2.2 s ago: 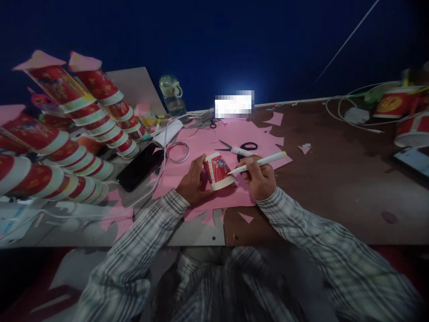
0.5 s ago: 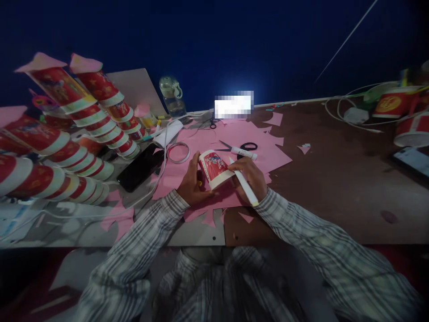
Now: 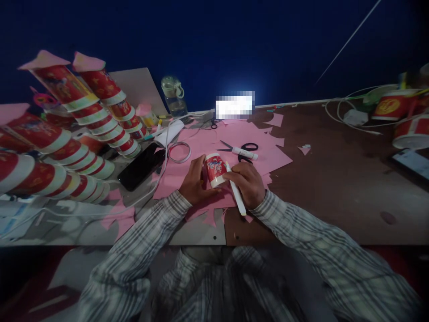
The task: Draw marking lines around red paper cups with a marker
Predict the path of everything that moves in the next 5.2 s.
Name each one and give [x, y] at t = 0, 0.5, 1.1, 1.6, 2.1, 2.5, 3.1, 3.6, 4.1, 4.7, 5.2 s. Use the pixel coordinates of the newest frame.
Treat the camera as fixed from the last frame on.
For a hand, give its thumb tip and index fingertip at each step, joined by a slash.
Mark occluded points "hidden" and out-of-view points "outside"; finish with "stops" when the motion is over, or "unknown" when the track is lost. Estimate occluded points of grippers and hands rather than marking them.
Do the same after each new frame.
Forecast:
white marker with yellow end: [237, 192] [256, 171] [249, 174] [252, 172] [252, 170] [255, 167] [254, 167] [254, 166] [251, 177] [237, 188] [255, 177]
right hand: [230, 178]/[221, 177] [241, 170]/[230, 174] [232, 175]/[227, 180] [237, 171]/[230, 178] [238, 169]/[231, 176] [242, 165]/[235, 173] [241, 165]/[235, 174] [241, 163]/[236, 174] [234, 175]/[231, 161] [230, 179]/[217, 174] [243, 173]/[228, 167]

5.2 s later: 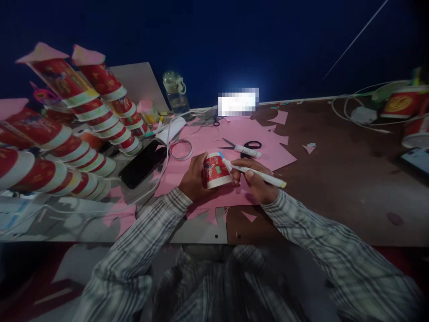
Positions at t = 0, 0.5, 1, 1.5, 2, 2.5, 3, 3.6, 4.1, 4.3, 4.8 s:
white marker with yellow end: [259, 175] [254, 180] [258, 176] [259, 172] [260, 171] [261, 169] [261, 169] [259, 171] [240, 187] [239, 190] [260, 174]
left hand: [224, 187]/[209, 153] [225, 187]/[210, 153] [225, 185]/[210, 153] [225, 186]/[210, 154] [226, 188]/[211, 153] [224, 187]/[211, 153] [225, 187]/[211, 154] [223, 186]/[206, 151] [223, 190]/[205, 150] [224, 192]/[203, 147] [224, 184]/[205, 150]
right hand: [247, 171]/[231, 165] [239, 177]/[228, 182] [245, 169]/[233, 175] [246, 166]/[235, 173] [248, 164]/[238, 173] [249, 161]/[239, 173] [249, 161]/[240, 174] [243, 162]/[238, 154] [232, 179]/[223, 172] [229, 181]/[220, 177] [242, 173]/[229, 165]

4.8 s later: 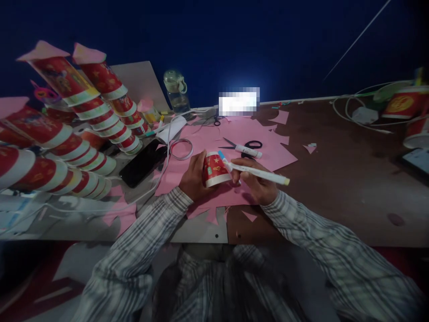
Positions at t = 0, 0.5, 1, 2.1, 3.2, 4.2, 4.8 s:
white marker with yellow end: [261, 174] [252, 172] [256, 168] [256, 168] [258, 163] [260, 164] [248, 179]
right hand: [243, 172]/[230, 165] [237, 174]/[229, 177] [241, 169]/[232, 170] [243, 167]/[234, 174] [245, 161]/[239, 170] [248, 162]/[238, 166] [232, 178]/[230, 163]

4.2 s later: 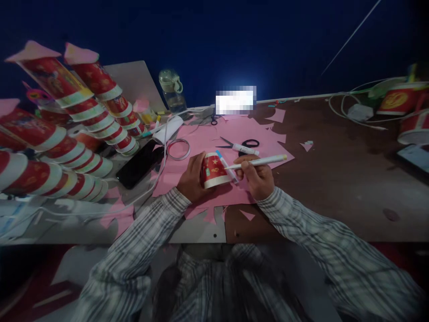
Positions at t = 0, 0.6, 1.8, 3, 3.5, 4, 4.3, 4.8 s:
white marker with yellow end: [257, 163] [245, 178] [236, 188] [247, 176] [246, 175] [248, 172] [251, 171] [250, 170]
right hand: [244, 161]/[235, 165] [229, 177]/[226, 162] [225, 184]/[218, 171] [232, 176]/[222, 178] [233, 176]/[223, 180] [235, 170]/[226, 175] stops

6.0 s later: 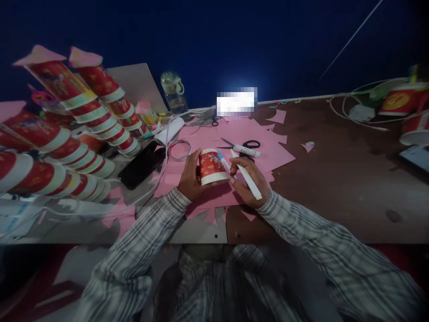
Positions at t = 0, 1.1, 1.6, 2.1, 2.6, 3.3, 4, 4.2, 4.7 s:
red paper cup: [213, 166] [213, 168] [213, 168] [213, 168] [213, 170] [213, 171] [216, 172] stops
white marker with yellow end: [248, 179] [258, 170] [258, 170] [257, 168] [246, 172] [241, 174] [248, 177] stops
left hand: [221, 186]/[202, 149] [222, 186]/[205, 151] [222, 187]/[204, 150] [222, 186]/[203, 151] [224, 190]/[204, 150] [222, 202]/[202, 150] [226, 194]/[207, 152] [227, 195]/[208, 151] [227, 203]/[210, 152]
right hand: [230, 180]/[228, 162] [251, 163]/[233, 172] [251, 163]/[233, 171] [247, 162]/[235, 156] [231, 170]/[230, 156] [225, 178]/[226, 155] [237, 173]/[230, 162] [232, 174]/[228, 168] [232, 171]/[227, 168]

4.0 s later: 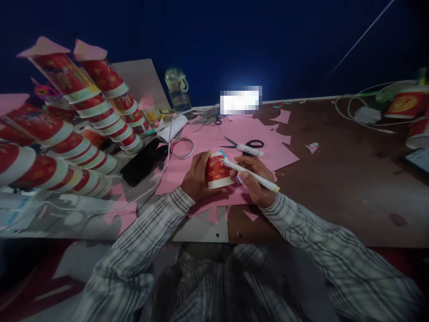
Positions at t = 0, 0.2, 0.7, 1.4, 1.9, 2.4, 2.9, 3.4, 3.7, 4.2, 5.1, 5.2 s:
left hand: [229, 193]/[211, 150] [230, 194]/[212, 149] [230, 202]/[214, 150] stops
right hand: [241, 172]/[234, 161] [236, 173]/[232, 167] [236, 169]/[231, 167] [237, 170]/[232, 170] [236, 168]/[231, 167] [234, 168]/[229, 167] [234, 169]/[230, 169] [234, 171]/[230, 171] [238, 167]/[234, 166] stops

